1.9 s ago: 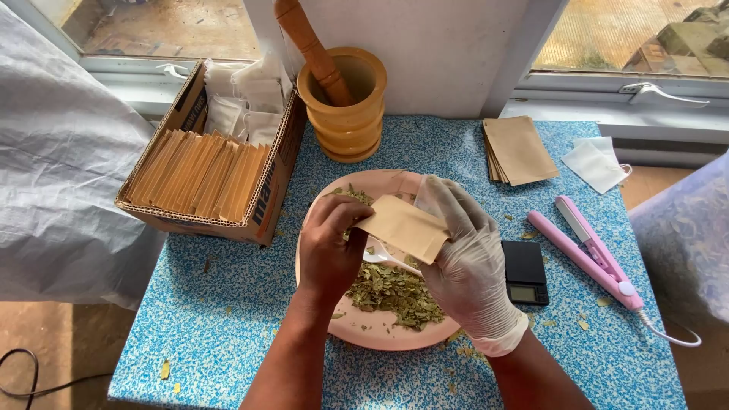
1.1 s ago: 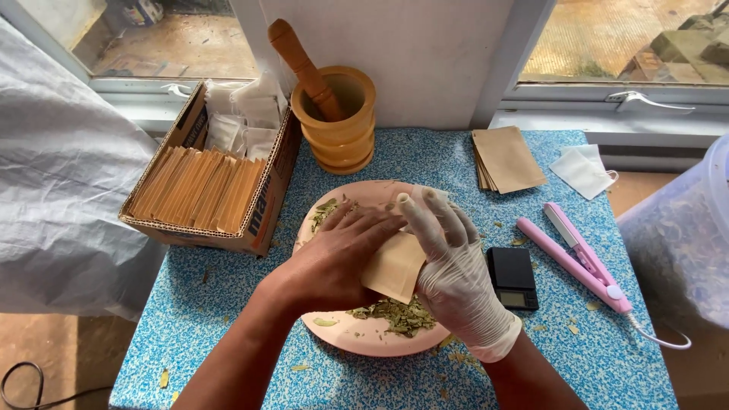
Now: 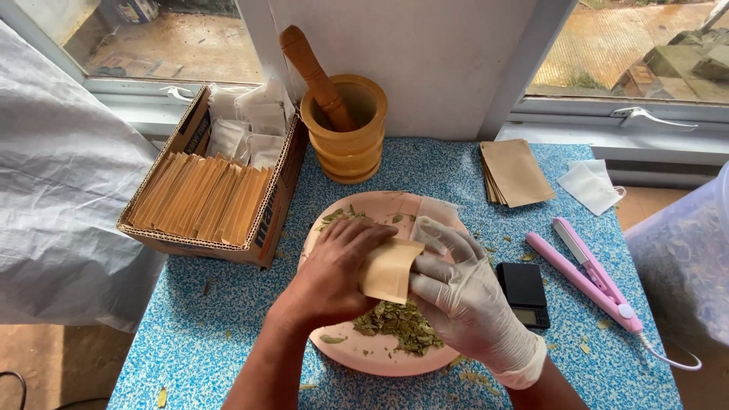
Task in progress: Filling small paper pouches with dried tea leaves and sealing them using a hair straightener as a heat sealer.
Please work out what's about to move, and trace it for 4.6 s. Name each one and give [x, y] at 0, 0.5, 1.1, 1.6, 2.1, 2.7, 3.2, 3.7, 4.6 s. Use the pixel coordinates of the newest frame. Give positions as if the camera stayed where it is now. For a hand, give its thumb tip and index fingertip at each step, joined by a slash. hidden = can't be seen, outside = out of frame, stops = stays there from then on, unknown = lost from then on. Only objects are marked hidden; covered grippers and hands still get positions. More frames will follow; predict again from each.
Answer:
brown paper pouch: [385, 268] [394, 282] [399, 259] [402, 259] [401, 258] [392, 288] [391, 287] [376, 273] [373, 264]
left hand: [378, 295]/[395, 233] [383, 306]/[404, 244] [354, 246]/[358, 243] [355, 252]/[354, 254] [335, 266]/[367, 230] [376, 308]/[404, 247] [378, 307]/[402, 256] [366, 296]/[384, 238] [359, 288]/[380, 233]
right hand: [404, 285]/[403, 282] [422, 297]/[415, 297] [425, 287]/[406, 267] [415, 287]/[411, 262] [423, 291]/[414, 267] [422, 294]/[429, 300] [424, 290]/[427, 306] [439, 274]/[408, 266] [471, 210]/[438, 201]

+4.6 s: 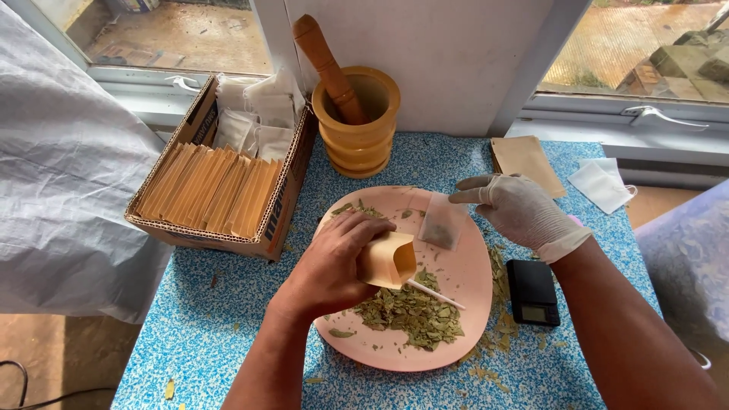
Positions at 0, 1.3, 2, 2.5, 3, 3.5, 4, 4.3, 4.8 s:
brown paper pouch: [385, 259] [378, 257] [379, 239] [386, 235] [389, 243] [389, 243] [389, 241] [393, 241] [395, 243]
filled white tea bag: [442, 221] [438, 221] [449, 231] [446, 235] [436, 236] [433, 230] [433, 232] [428, 238] [423, 244]
left hand: [370, 283]/[393, 228] [365, 282]/[387, 225] [370, 270]/[378, 206] [390, 273]/[383, 197] [402, 280]/[391, 203] [403, 284]/[393, 204] [401, 281]/[390, 203] [397, 280]/[388, 203] [393, 282]/[389, 203]
right hand: [482, 206]/[449, 197] [445, 203]/[432, 201] [461, 206]/[437, 192] [467, 203]/[458, 180] [455, 207]/[444, 180] [458, 200]/[449, 176] [454, 206]/[444, 186] [444, 214]/[436, 190] [424, 226]/[421, 206]

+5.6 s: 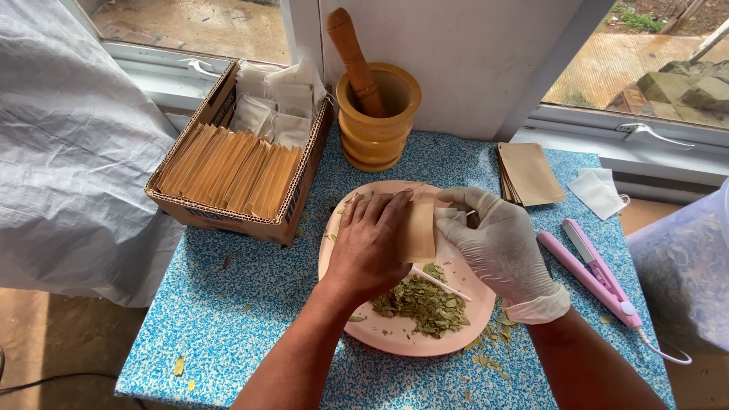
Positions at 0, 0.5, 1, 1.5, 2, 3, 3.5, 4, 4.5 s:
right hand: [442, 219]/[437, 197] [431, 222]/[437, 192] [425, 223]/[435, 193] [428, 226]/[436, 194] [422, 235]/[424, 202] [430, 221]/[433, 204] [430, 223]/[439, 201] [424, 234]/[433, 200] [418, 238]/[423, 202]

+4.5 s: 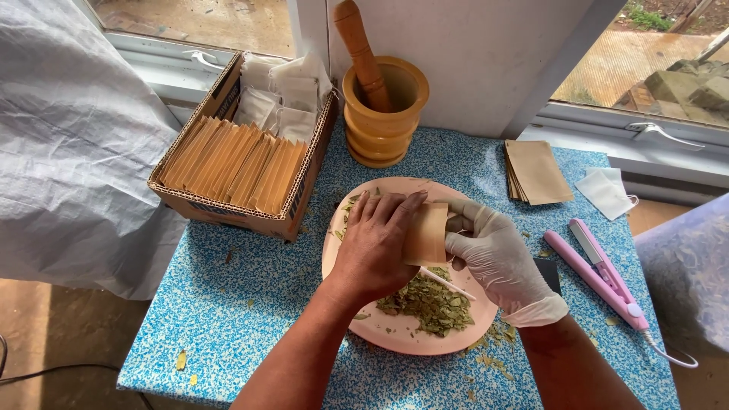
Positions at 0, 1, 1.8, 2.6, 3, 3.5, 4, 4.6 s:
brown paper pouch: [424, 233] [429, 239] [427, 240] [431, 254] [432, 263] [431, 269] [431, 266] [425, 230]
left hand: [410, 266]/[422, 195] [414, 274]/[432, 201] [428, 273]/[437, 198] [417, 291]/[451, 226] [420, 296]/[451, 231] [423, 300]/[461, 238] [417, 298]/[452, 232] [431, 271]/[427, 182]
right hand: [425, 236]/[430, 200] [433, 238]/[427, 217] [458, 232]/[455, 213] [455, 258]/[452, 251] [449, 269]/[447, 269] [449, 276]/[442, 275] [451, 277]/[460, 278] [488, 253]/[488, 213]

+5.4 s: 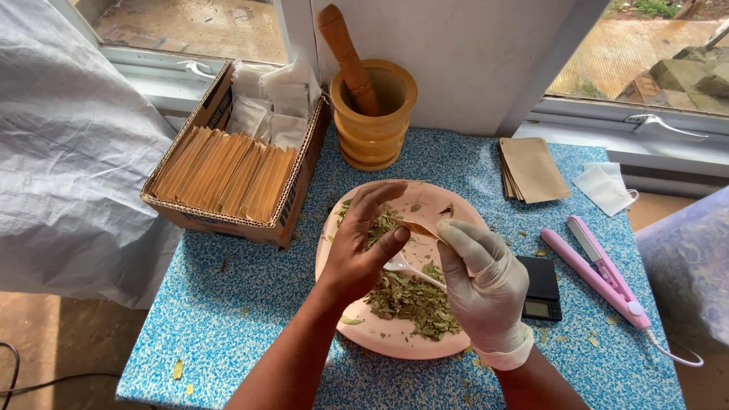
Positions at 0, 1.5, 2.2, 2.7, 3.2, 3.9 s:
brown paper pouch: [418, 230] [411, 257] [413, 257] [414, 258] [415, 252] [416, 246]
left hand: [404, 230]/[407, 188] [396, 262]/[430, 234] [392, 259]/[424, 234] [400, 262]/[422, 244] [408, 257]/[417, 236] [410, 251]/[418, 235]
right hand: [438, 244]/[443, 230] [427, 272]/[425, 264] [418, 273]/[428, 264] [415, 274]/[422, 267] [418, 269]/[419, 253] [428, 262]/[428, 244]

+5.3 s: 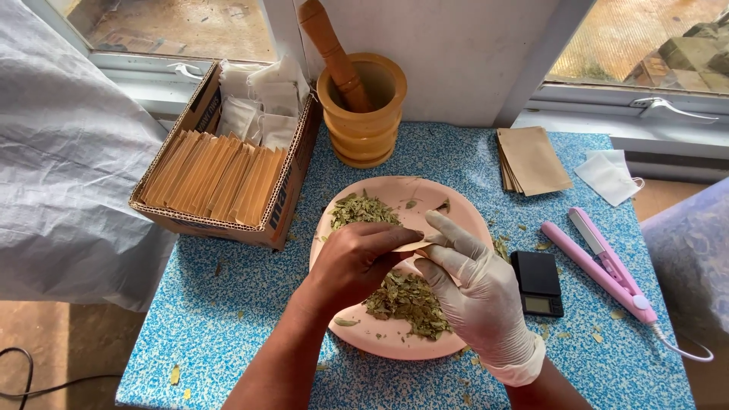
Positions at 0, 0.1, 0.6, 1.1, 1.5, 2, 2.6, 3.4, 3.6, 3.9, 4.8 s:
pink hair straightener: [599, 266] [599, 266] [599, 266] [599, 266] [599, 266] [599, 266] [603, 257] [463, 235] [452, 237] [459, 246] [458, 249]
left hand: [410, 251]/[419, 235] [408, 250]/[416, 231] [398, 239]/[408, 233] [400, 233]/[408, 237] [401, 228]/[404, 238] [399, 224]/[400, 230] [417, 229]/[418, 238] [399, 224]/[402, 233] [402, 232]/[410, 227] [411, 239]/[416, 232] [413, 241]/[420, 232]
right hand: [419, 265]/[419, 248] [423, 262]/[425, 243] [426, 260]/[442, 220] [443, 247]/[445, 232] [444, 244]/[444, 230] [534, 197]/[537, 179] [573, 266]/[605, 239] [451, 253]/[461, 192] [445, 258]/[457, 209] [452, 265]/[461, 224] [452, 267]/[459, 227]

